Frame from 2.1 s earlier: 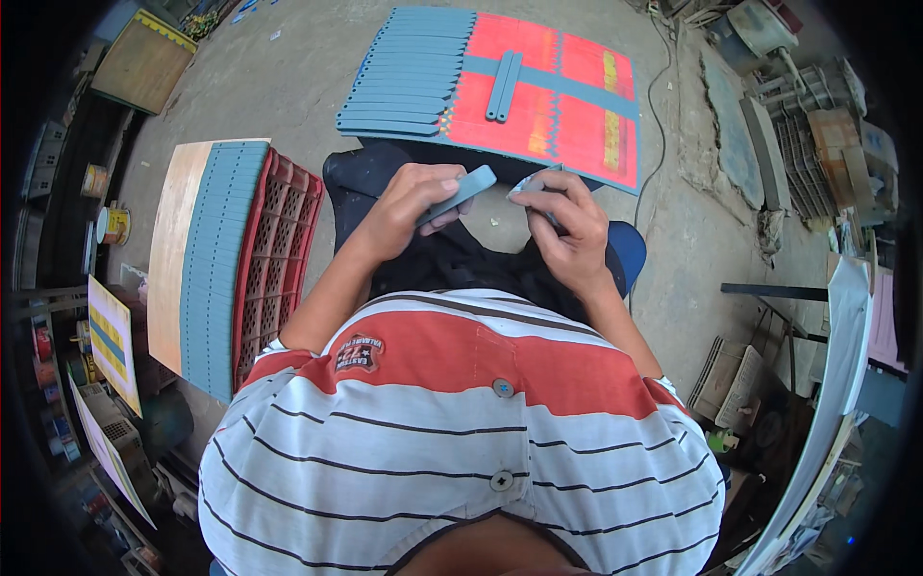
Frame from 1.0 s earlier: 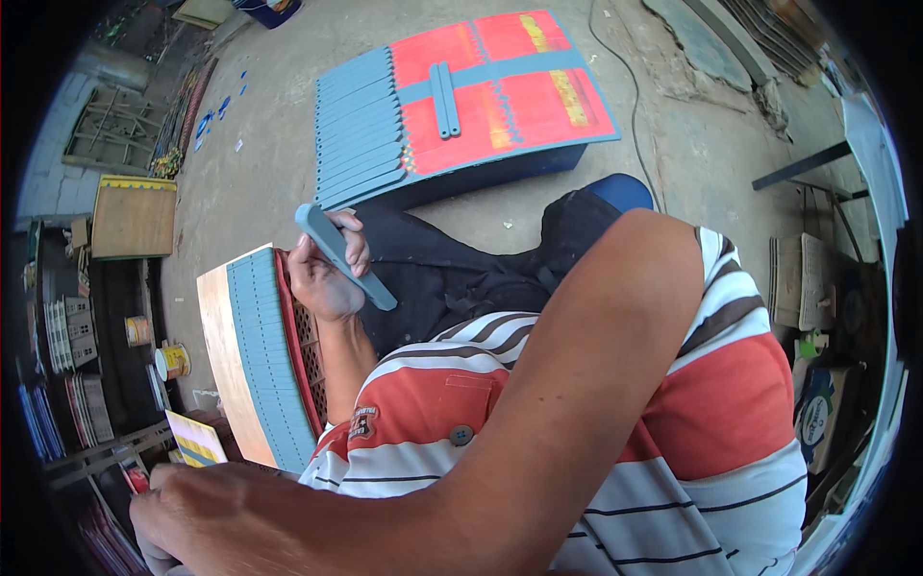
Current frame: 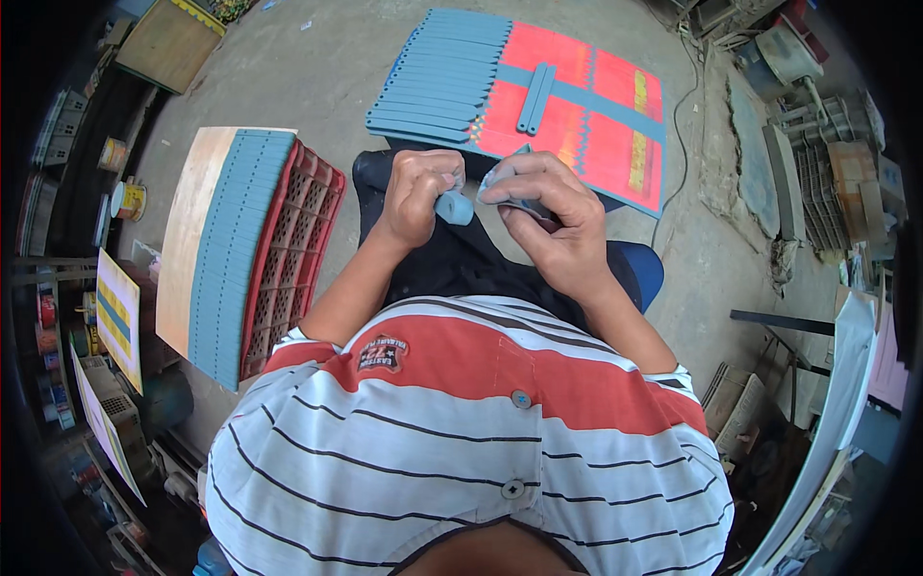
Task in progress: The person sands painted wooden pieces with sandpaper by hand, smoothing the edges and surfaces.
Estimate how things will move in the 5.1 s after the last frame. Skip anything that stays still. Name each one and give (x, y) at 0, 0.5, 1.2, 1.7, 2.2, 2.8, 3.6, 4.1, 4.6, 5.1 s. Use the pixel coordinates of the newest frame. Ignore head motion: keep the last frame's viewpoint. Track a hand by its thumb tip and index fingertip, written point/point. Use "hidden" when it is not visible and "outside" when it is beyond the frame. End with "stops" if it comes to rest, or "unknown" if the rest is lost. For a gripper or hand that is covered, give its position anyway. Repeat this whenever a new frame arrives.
blue painted wooden stick: (453, 206) (467, 218) (505, 214) (465, 165) (456, 151) (454, 150) (478, 157) (493, 180) (489, 187) (486, 196)
folded piece of sandpaper: (508, 176) (507, 184) (522, 183) (485, 189) (509, 181) (513, 190) (497, 201) (514, 164) (540, 154) (517, 169)
left hand: (450, 176)/(436, 185) (464, 190)/(449, 191) (490, 170)/(488, 164) (458, 142)/(482, 152) (444, 123)/(459, 127) (438, 121)/(461, 129) (465, 140)/(483, 115) (482, 160)/(503, 139) (487, 170)/(515, 150) (483, 172)/(515, 156)
right hand: (512, 212)/(491, 198) (514, 222)/(492, 209) (517, 230)/(506, 208) (486, 225)/(470, 210) (510, 207)/(495, 196) (510, 212)/(495, 204) (499, 236)/(472, 218) (517, 194)/(494, 168) (546, 176)/(529, 146) (535, 186)/(514, 157)

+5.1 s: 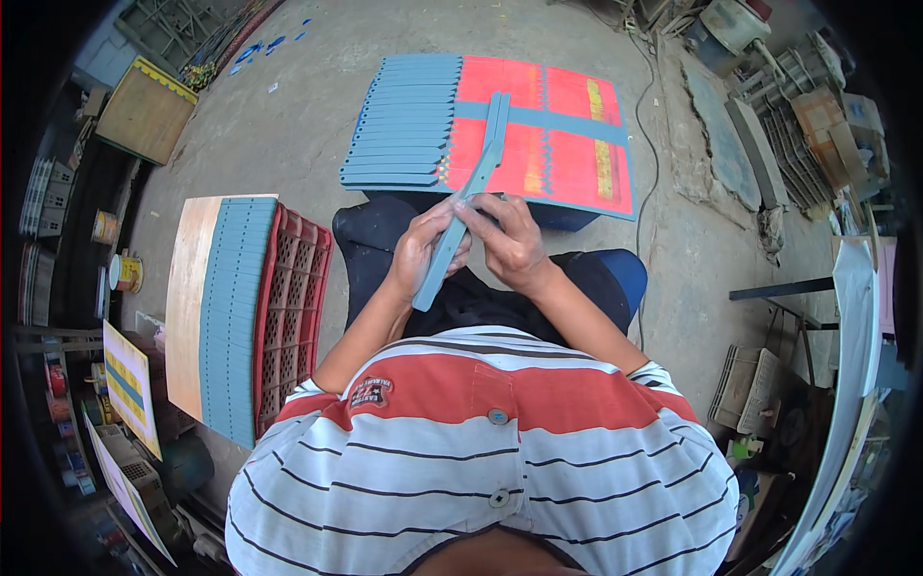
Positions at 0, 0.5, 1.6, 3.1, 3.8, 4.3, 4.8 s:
blue painted wooden stick: (454, 232) (468, 227) (471, 229) (465, 224) (460, 222) (467, 228) (465, 210)
folded piece of sandpaper: (477, 202) (527, 145) (526, 146) (490, 186) (472, 208) (525, 149) (485, 201)
left hand: (446, 210)/(475, 189) (456, 222)/(468, 190) (461, 223)/(475, 191) (454, 223)/(468, 193) (450, 220)/(465, 191) (455, 223)/(479, 198) (456, 206)/(475, 178)
right hand: (499, 214)/(472, 191) (524, 161)/(514, 146) (519, 166)/(513, 154) (508, 204)/(486, 177) (489, 226)/(465, 207) (516, 186)/(498, 161) (497, 222)/(476, 199)

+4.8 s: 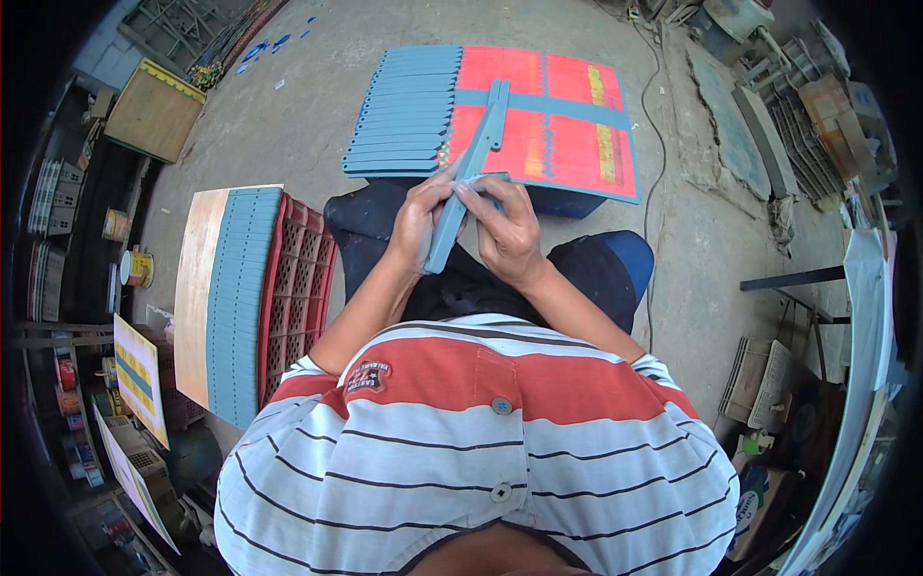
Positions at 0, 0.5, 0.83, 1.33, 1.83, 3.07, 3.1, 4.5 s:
blue painted wooden stick: (461, 190) (458, 168) (488, 130) (481, 119) (461, 126) (486, 144) stops
folded piece of sandpaper: (480, 180) (489, 130) (522, 91) (492, 114) (466, 137) (537, 83) stops
left hand: (452, 185)/(472, 159) (443, 166)/(465, 141) (472, 126)/(489, 107) (461, 113)/(482, 96) (447, 119)/(463, 107) (473, 135)/(494, 126) stops
right hand: (494, 201)/(470, 177) (489, 166)/(466, 142) (523, 124)/(503, 101) (495, 142)/(474, 123) (481, 153)/(459, 136) (534, 107)/(520, 81) stops

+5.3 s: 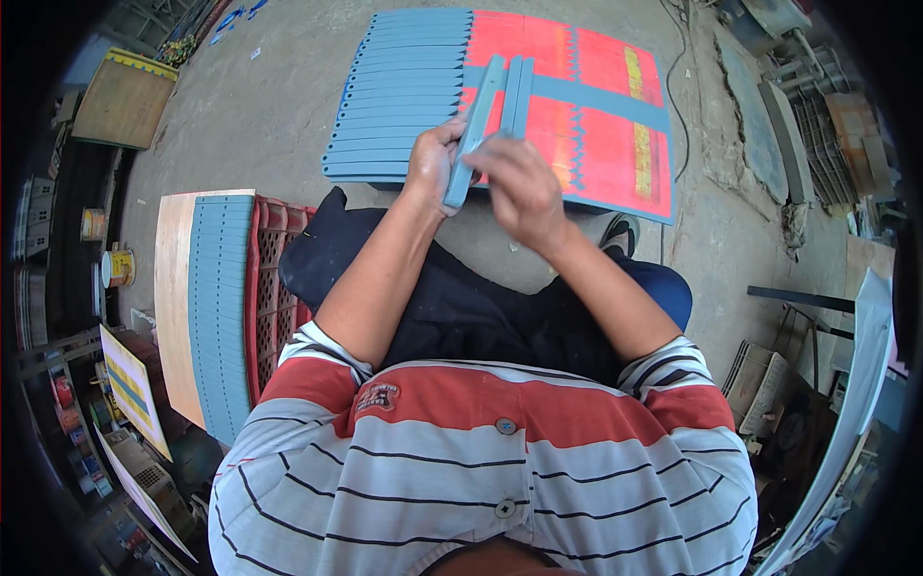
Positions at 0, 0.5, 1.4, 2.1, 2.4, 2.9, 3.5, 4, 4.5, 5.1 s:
blue painted wooden stick: (475, 131) (465, 127) (461, 125) (452, 123) (436, 118) (452, 119) (457, 125) (439, 118) (480, 127) (463, 127)
folded piece of sandpaper: (489, 145) (486, 145) (477, 165) (480, 157) (474, 168) (477, 159) (478, 153) (474, 169) (494, 133) (548, 105)
left hand: (458, 124)/(484, 109) (448, 119)/(468, 100) (449, 117)/(474, 102) (435, 115)/(460, 95) (421, 114)/(437, 95) (438, 118)/(451, 90) (443, 111)/(467, 102) (423, 106)/(446, 111) (453, 109)/(487, 116) (457, 111)/(474, 122)
right hand: (501, 175)/(475, 158) (493, 186)/(469, 169) (496, 188)/(470, 173) (492, 185)/(467, 172) (489, 202)/(459, 183) (493, 193)/(462, 164) (497, 183)/(463, 157) (492, 201)/(454, 179) (502, 172)/(471, 143) (543, 131)/(530, 108)

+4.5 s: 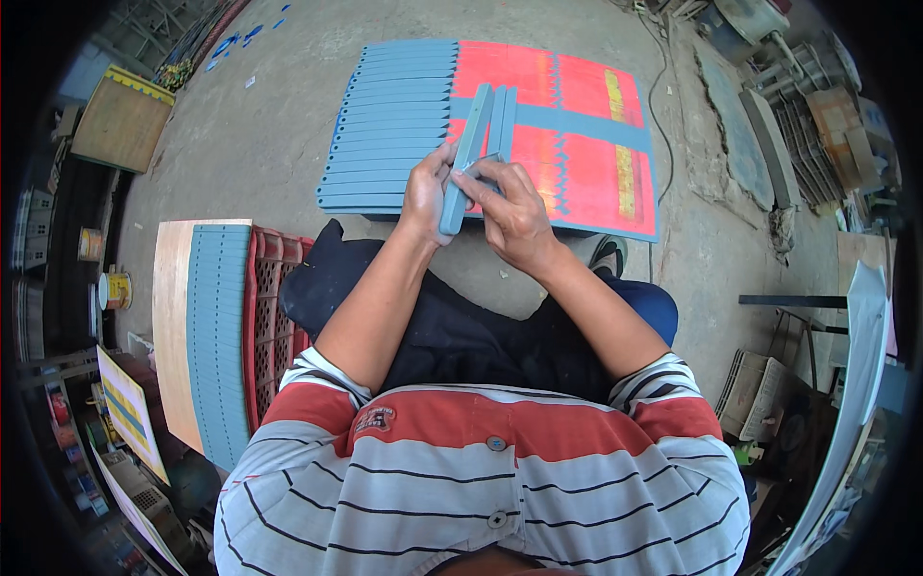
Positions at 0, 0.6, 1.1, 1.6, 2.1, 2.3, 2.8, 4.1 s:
blue painted wooden stick: (466, 158) (450, 159) (437, 157) (444, 157) (467, 165) (477, 169) (487, 173) (497, 176)
folded piece of sandpaper: (479, 164) (529, 135) (470, 190) (472, 188) (489, 161) (518, 131) (551, 113) (574, 115)
left hand: (440, 142)/(472, 147) (443, 144)/(460, 154) (421, 138)/(442, 151) (429, 142)/(452, 153) (453, 147)/(472, 157) (467, 151)/(489, 162) (478, 160)/(510, 145) (486, 170)/(518, 154)
right hand: (488, 202)/(457, 175) (524, 161)/(512, 139) (483, 221)/(450, 205) (480, 219)/(455, 203) (497, 193)/(473, 170) (522, 167)/(501, 141) (539, 147)/(524, 122) (570, 140)/(559, 121)

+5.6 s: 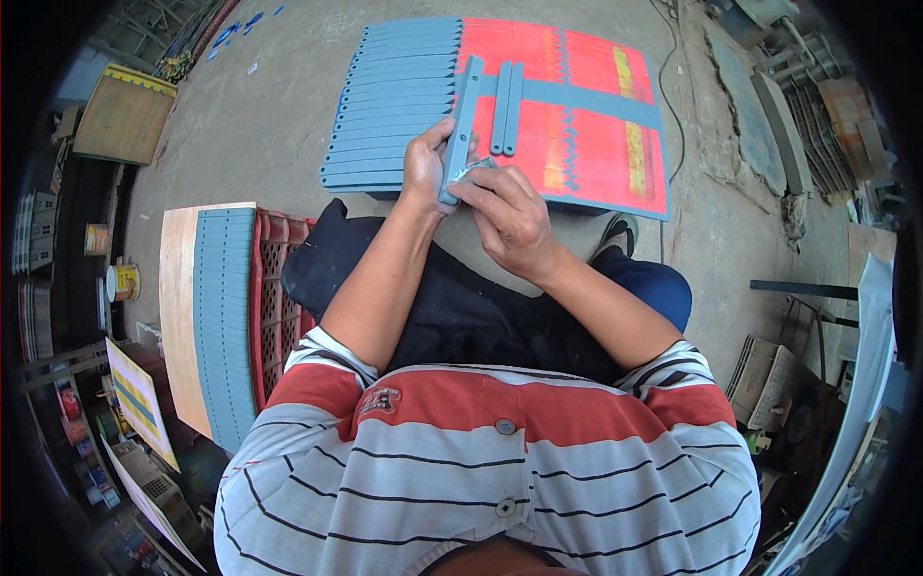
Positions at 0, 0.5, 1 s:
folded piece of sandpaper: (472, 171) (491, 156) (481, 159)
left hand: (447, 119)/(474, 112) (439, 114)/(458, 96) (450, 118)/(460, 95)
right hand: (484, 199)/(461, 182) (495, 184)/(480, 171) (483, 190)/(470, 174)

